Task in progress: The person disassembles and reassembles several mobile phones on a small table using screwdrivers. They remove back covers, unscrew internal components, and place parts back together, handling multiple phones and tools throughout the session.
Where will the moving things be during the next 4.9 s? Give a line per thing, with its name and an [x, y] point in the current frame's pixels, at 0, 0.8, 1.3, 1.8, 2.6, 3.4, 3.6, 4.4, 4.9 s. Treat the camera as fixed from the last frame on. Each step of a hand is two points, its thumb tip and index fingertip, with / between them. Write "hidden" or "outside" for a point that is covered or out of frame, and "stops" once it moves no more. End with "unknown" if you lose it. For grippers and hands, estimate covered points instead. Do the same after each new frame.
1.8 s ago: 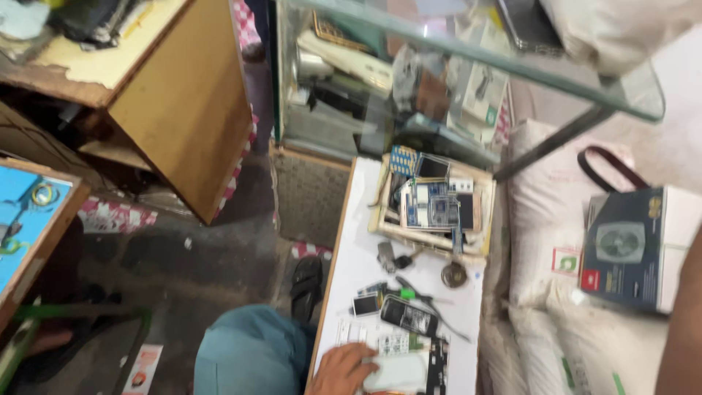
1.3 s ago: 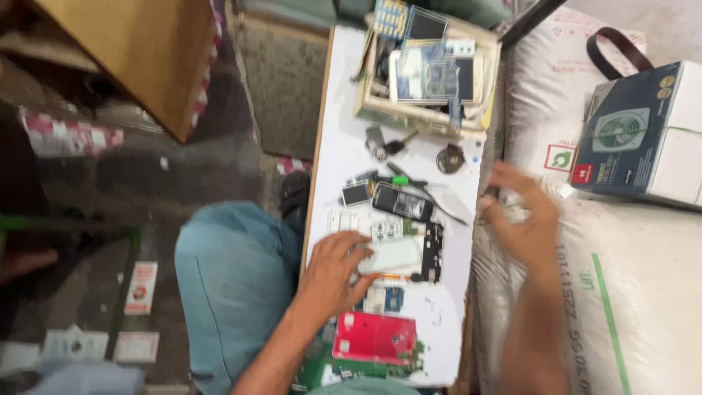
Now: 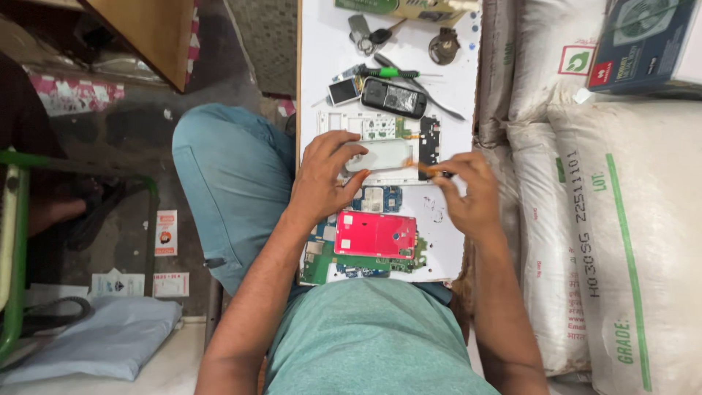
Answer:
black feature phone: [394, 99] [394, 99] [397, 100] [402, 124] [366, 171] [360, 170] [360, 173] [364, 173] [376, 173]
orange screwdriver: [430, 170] [454, 160] [416, 102] [419, 118] [380, 168] [395, 180] [385, 170] [379, 172] [389, 170]
pale grey phone back cover: [380, 155] [384, 160] [388, 161] [384, 157] hidden [396, 161] hidden hidden hidden
left hand: [365, 174]/[362, 153] [364, 181]/[361, 169] [363, 185]/[360, 173] [370, 171]/[363, 156] [374, 180]/[376, 152] [380, 198]/[354, 136] [353, 177]/[355, 136] [355, 168]/[362, 145] [366, 157]/[374, 138]
right hand: [432, 180]/[436, 171] [440, 167]/[442, 146] [404, 129]/[411, 91] [399, 147]/[415, 114] [377, 208]/[382, 160] [381, 189]/[379, 171] [373, 178]/[373, 159] [363, 191]/[376, 163] [370, 203]/[382, 162]

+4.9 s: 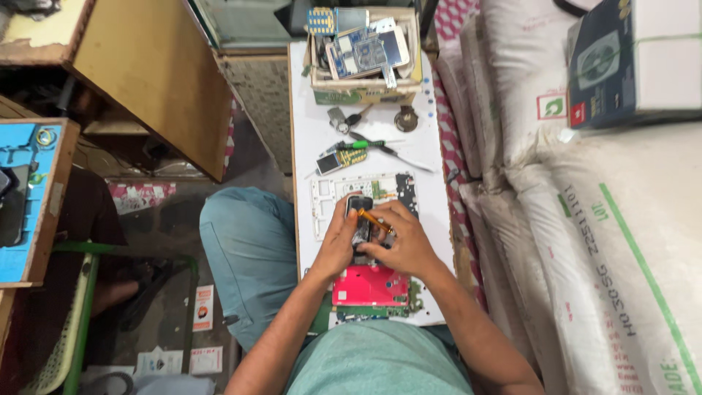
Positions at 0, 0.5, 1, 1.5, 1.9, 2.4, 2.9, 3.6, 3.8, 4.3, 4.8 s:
black feature phone: [360, 223] [362, 223] [355, 216] [370, 204] [363, 203] [359, 211] [359, 221] [358, 221] [362, 220] [360, 219] [343, 218]
orange screwdriver: [373, 219] [374, 217] [366, 211] [389, 202] [367, 209] [371, 218] [381, 215] [366, 226] [375, 227] [374, 225] [412, 199]
left hand: [353, 212]/[361, 196] [359, 207]/[368, 198] [349, 202]/[360, 191] [368, 189]/[378, 177] [357, 189]/[365, 173] [338, 191]/[361, 177] [319, 202]/[365, 186] [351, 204]/[361, 188] [361, 207]/[367, 188] [359, 205]/[367, 186] [345, 206]/[342, 184]
right hand: [361, 251]/[366, 213] [361, 258]/[369, 209] [358, 247]/[364, 201] [378, 217]/[378, 191] [365, 241]/[366, 191] [364, 244]/[369, 202] [369, 225]/[373, 213] [361, 257]/[363, 212] [368, 256]/[368, 212] [368, 238]/[365, 211] [400, 206]/[397, 187]

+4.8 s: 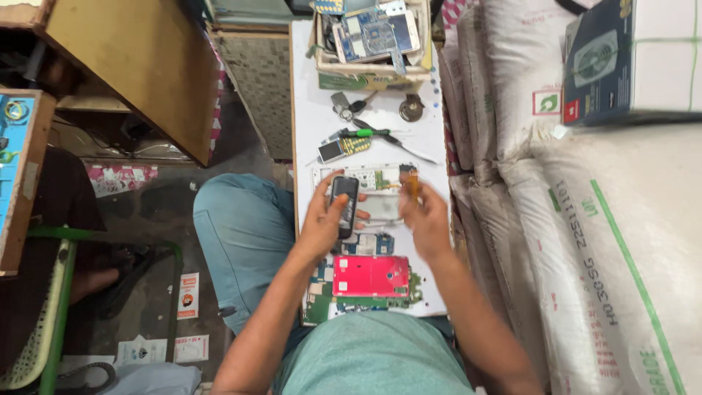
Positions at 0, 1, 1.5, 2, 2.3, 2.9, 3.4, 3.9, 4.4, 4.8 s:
black feature phone: [343, 206] [324, 218] [374, 210] [372, 214] [372, 220] [365, 219] [368, 223] [325, 236] [352, 232] [364, 213]
orange screwdriver: [414, 189] [421, 208] [387, 166] [443, 196] [446, 206] [438, 225] [449, 222] [415, 224] [387, 201] [415, 177]
pale grey phone back cover: [380, 207] [396, 188] [358, 158] [359, 153] stops
white tablet frame: [366, 193] [366, 193] [366, 193] [366, 193] [366, 193] [366, 193] [366, 193] [365, 195] [352, 169] [351, 166]
left hand: [346, 194]/[343, 172] [334, 236]/[331, 193] [377, 232]/[386, 199] [377, 234]/[381, 202] [381, 240]/[384, 202] [391, 243]/[390, 226] [358, 243]/[361, 211] [316, 258]/[307, 228] [341, 252]/[341, 226] [355, 232]/[356, 210]
right hand: [402, 196]/[399, 176] [413, 210]/[417, 203] [385, 172]/[389, 161] [443, 196]/[441, 191] [442, 205]/[442, 200] [426, 227]/[442, 209] [435, 223]/[475, 213] [406, 235]/[411, 219] [386, 202]/[395, 199] [405, 177]/[411, 171]

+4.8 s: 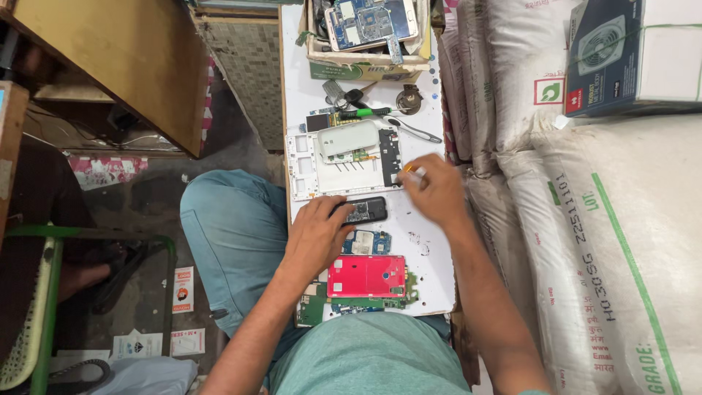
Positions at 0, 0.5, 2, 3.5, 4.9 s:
orange screwdriver: [412, 172] [408, 89] hidden [407, 212] [418, 193]
left hand: [350, 231]/[351, 208] [343, 234]/[357, 210] [389, 206]/[383, 185] [351, 210]/[359, 208] [361, 213]/[371, 208]
right hand: [402, 173]/[408, 166] [401, 97]/[409, 86] [420, 136]/[422, 147] [403, 214]/[412, 201] [418, 194]/[423, 185]

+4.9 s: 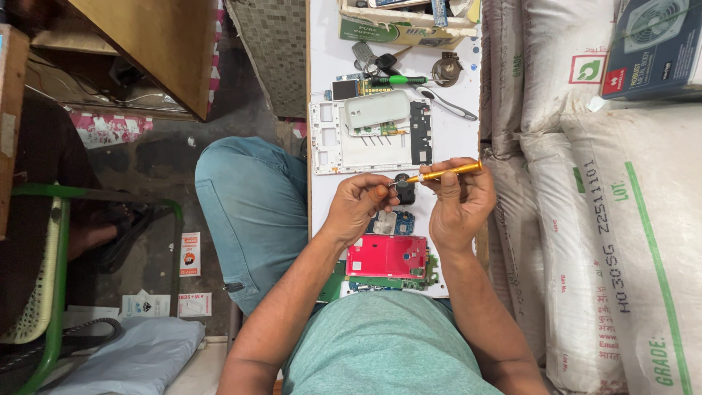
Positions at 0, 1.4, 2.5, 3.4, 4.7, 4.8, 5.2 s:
orange screwdriver: [448, 172] [442, 185] [448, 190] [447, 188] [444, 181] [442, 182] [436, 178]
small round black speaker: [393, 184] [396, 183] [399, 189] [404, 191] [420, 183] stops
left hand: [381, 189]/[391, 184] [380, 184]/[388, 180] [391, 194]/[392, 186] [395, 198]/[396, 189] [372, 208]/[373, 198] stops
right hand: [447, 173]/[453, 163] [436, 189]/[448, 177] [445, 191]/[453, 182] [436, 190]/[447, 181] [435, 184]/[461, 179] [433, 184]/[458, 179] [414, 180]/[442, 172]

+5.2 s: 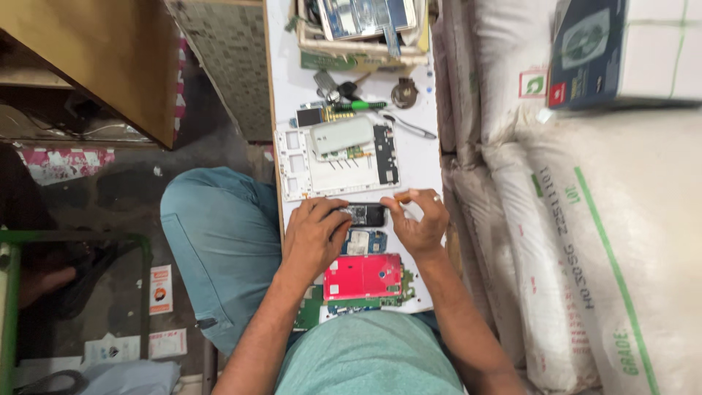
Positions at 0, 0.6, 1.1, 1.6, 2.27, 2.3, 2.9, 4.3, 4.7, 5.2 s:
black feature phone: [360, 215] [362, 213] [362, 210] [359, 210] [359, 209] [359, 210] [360, 207] [356, 197] stops
orange screwdriver: [404, 199] [404, 187] [404, 190] [467, 188] [446, 196] [445, 195] [444, 176] [403, 202] [405, 200] [411, 199]
small round black speaker: [388, 201] [388, 196] hidden hidden hidden hidden hidden [371, 206] stops
left hand: [348, 227]/[349, 217] [349, 217]/[348, 210] [345, 213]/[344, 208] [345, 213]/[343, 208] [345, 212]/[342, 206] [345, 212]/[343, 206] [351, 201]/[347, 198] [363, 209]/[361, 202] [365, 210]/[363, 203] [369, 211]/[366, 203]
right hand: [383, 201]/[409, 193] [391, 194]/[416, 179] [383, 193]/[412, 179] [455, 183]/[473, 162] [424, 189]/[434, 171] [425, 188]/[435, 170] [439, 184]/[437, 173] [389, 203]/[396, 189] [394, 200]/[400, 186] [400, 199]/[406, 186]

